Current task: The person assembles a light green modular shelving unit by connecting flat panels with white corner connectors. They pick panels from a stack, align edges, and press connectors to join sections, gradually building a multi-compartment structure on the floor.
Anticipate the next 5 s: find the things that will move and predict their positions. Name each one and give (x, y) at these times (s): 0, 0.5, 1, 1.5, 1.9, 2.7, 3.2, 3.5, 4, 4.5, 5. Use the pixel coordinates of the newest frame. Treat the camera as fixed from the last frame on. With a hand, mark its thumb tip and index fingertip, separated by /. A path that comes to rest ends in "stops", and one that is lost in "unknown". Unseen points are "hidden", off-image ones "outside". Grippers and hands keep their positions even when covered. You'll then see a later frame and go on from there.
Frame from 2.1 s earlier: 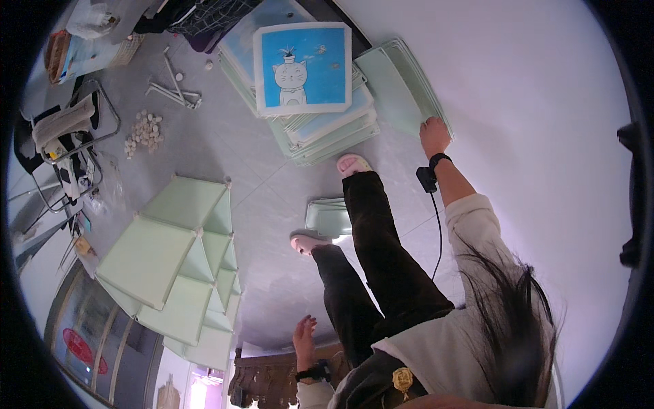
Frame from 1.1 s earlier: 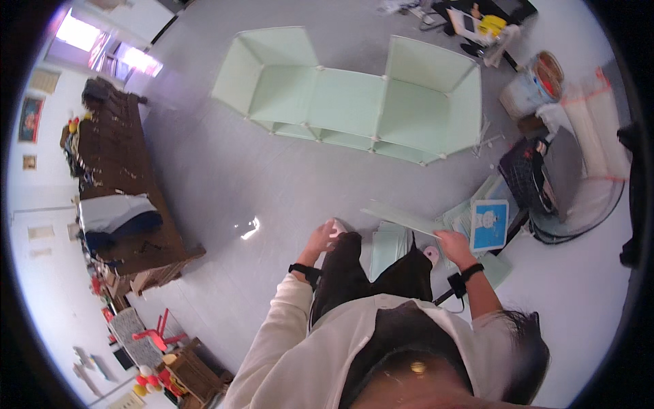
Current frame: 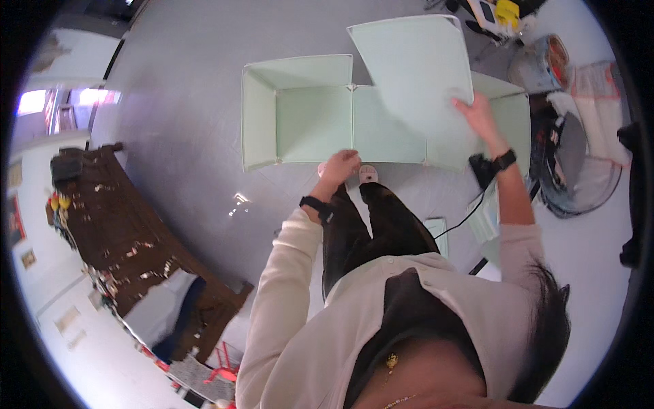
light green plastic panel: (419, 82) (419, 64) (388, 72) stops
left hand: (358, 155)/(359, 153) (341, 69)/(338, 57) (352, 63)/(352, 61) (355, 62)/(351, 59) stops
right hand: (453, 101)/(454, 94) (430, 57)/(423, 53) (411, 63)/(406, 62) (411, 62)/(404, 61) (414, 63)/(405, 61) (412, 62)/(406, 61) (412, 64)/(407, 60) (423, 67)/(421, 62) (434, 69)/(433, 67) stops

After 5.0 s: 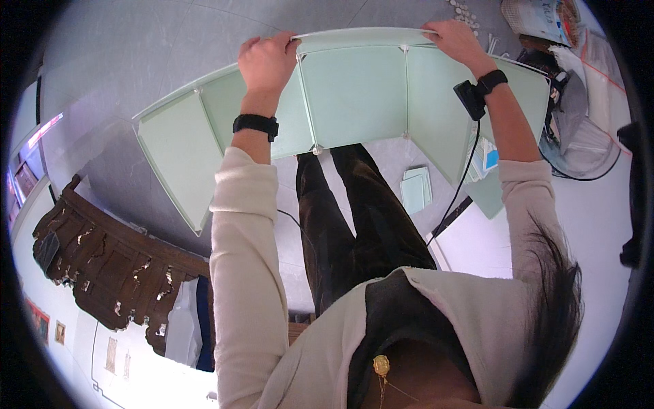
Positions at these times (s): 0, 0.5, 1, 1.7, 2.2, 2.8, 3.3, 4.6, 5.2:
left hand: (294, 40)/(291, 38) (293, 51)/(291, 51) (290, 52)/(286, 50) (305, 56)/(295, 52) (302, 51)/(298, 51) (238, 185)/(229, 172) (175, 264)/(175, 257) outside (350, 16)/(346, 21)
right hand: (428, 34)/(426, 28) (427, 44)/(421, 39) (425, 41)/(419, 38) (378, 41)/(379, 41) (377, 41)/(379, 39) (407, 80)/(411, 67) (202, 221)/(210, 205) (151, 137)/(153, 136) (170, 117)/(175, 113)

